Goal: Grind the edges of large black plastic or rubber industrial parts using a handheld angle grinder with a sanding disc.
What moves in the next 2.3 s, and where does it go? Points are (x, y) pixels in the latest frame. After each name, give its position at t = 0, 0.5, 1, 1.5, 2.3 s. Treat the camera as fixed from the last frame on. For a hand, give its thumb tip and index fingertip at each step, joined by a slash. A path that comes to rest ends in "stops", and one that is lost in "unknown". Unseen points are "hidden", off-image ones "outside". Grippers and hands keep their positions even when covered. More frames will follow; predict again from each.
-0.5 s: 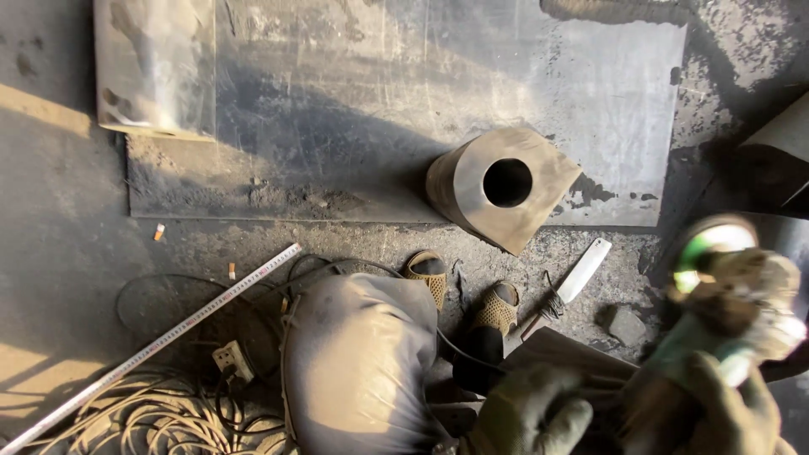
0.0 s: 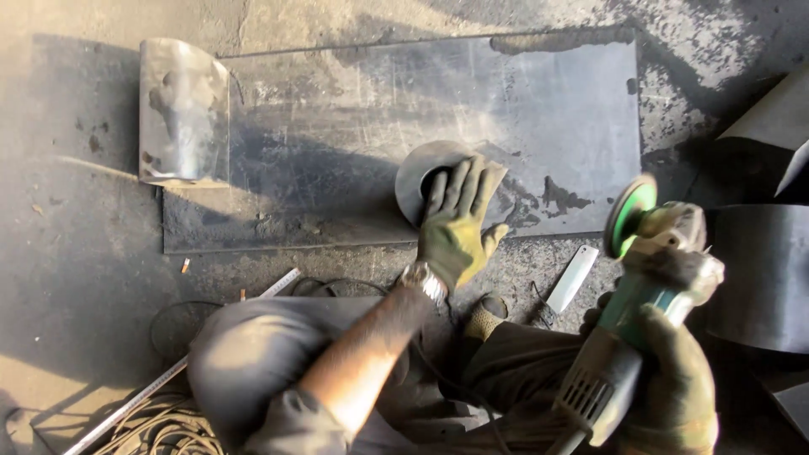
teal angle grinder with green disc: (642, 301) (642, 296) (576, 281) (488, 279) (473, 260)
D-shaped rubber block with round hole: (446, 187) (434, 189) (427, 167) (427, 150) (427, 150)
left hand: (507, 222)/(487, 166) (496, 285)/(504, 237) (426, 219)/(423, 168) (455, 325)/(459, 296) (490, 369)/(494, 343)
right hand: (658, 318)/(624, 298) (655, 308)/(620, 290) (571, 302)/(565, 274) (470, 307)/(481, 274) (447, 286)/(463, 260)

